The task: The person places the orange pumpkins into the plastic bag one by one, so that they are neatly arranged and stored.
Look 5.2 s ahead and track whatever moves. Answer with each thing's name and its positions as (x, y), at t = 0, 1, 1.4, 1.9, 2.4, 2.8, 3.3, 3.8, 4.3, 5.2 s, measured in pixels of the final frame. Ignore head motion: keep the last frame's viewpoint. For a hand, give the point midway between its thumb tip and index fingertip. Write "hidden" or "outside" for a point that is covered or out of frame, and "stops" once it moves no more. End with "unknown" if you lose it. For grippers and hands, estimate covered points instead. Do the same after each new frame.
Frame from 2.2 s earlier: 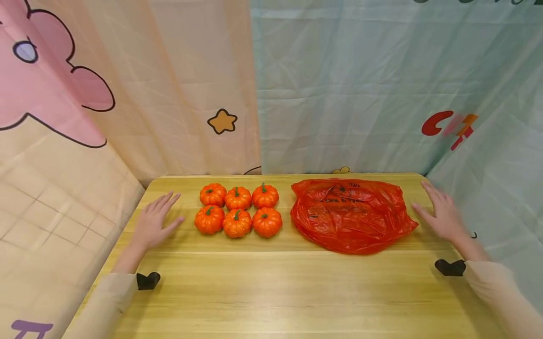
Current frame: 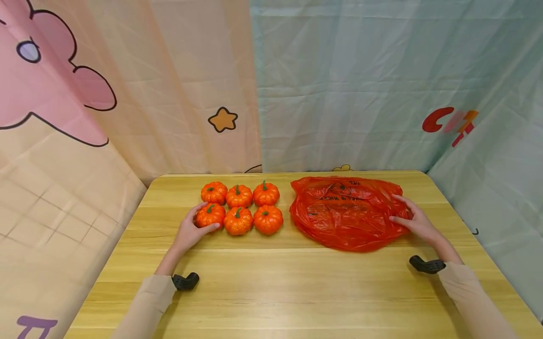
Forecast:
small orange pumpkin: (210, 217) (210, 217) (206, 217) (209, 209) (226, 207) (246, 202) (275, 198) (300, 193) (321, 196) (359, 196)
left hand: (209, 214) (208, 214) (204, 213) (207, 206) (225, 204) (246, 200) (276, 195) (303, 190) (324, 192) (362, 193)

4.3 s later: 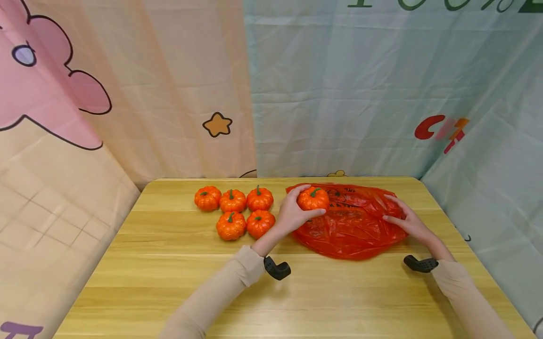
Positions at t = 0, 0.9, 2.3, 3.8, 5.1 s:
small orange pumpkin: (313, 201) (352, 201) (365, 202) (362, 205) (360, 208)
left hand: (317, 197) (355, 198) (364, 199) (360, 199) (331, 188)

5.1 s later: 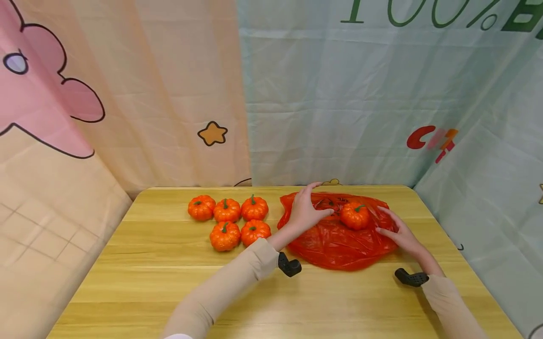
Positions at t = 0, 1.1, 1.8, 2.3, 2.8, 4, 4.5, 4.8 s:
left hand: (327, 196) (262, 201) (211, 205) (194, 203) (194, 203) (196, 205) stops

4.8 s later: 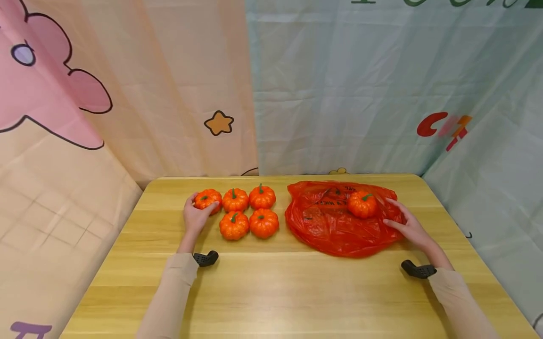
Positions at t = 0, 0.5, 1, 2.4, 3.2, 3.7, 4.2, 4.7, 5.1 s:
small orange pumpkin: (208, 201) (208, 202) (207, 202) (233, 189) (285, 187) (311, 192) (326, 195) (330, 197) (330, 199)
left hand: (203, 198) (203, 200) (202, 200) (228, 185) (282, 183) (308, 188) (325, 191) (330, 193) (330, 196)

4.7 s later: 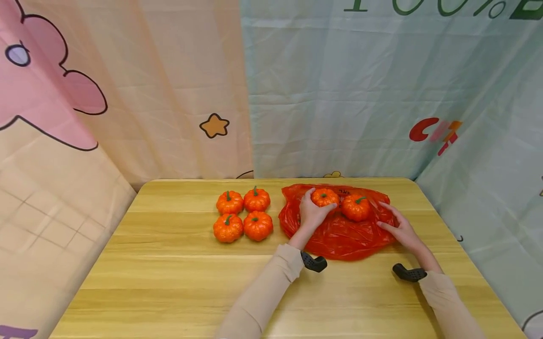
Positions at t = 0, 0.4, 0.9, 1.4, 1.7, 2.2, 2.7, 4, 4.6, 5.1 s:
left hand: (324, 195) (324, 199) (326, 202) (321, 204) (323, 203) (320, 199) (308, 193) (228, 207) (223, 222) (227, 225)

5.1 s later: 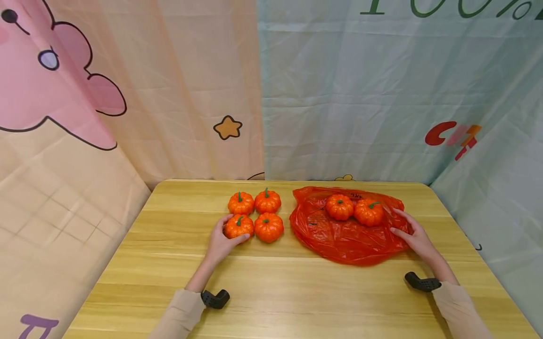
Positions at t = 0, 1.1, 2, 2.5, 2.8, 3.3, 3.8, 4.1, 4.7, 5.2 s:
small orange pumpkin: (239, 227) (237, 228) (270, 218) (293, 208) (306, 202) (322, 196) (323, 197) (323, 198) (318, 203) (316, 206)
left hand: (238, 225) (235, 226) (268, 217) (293, 206) (305, 199) (323, 194) (324, 193) (324, 195) (320, 200) (318, 203)

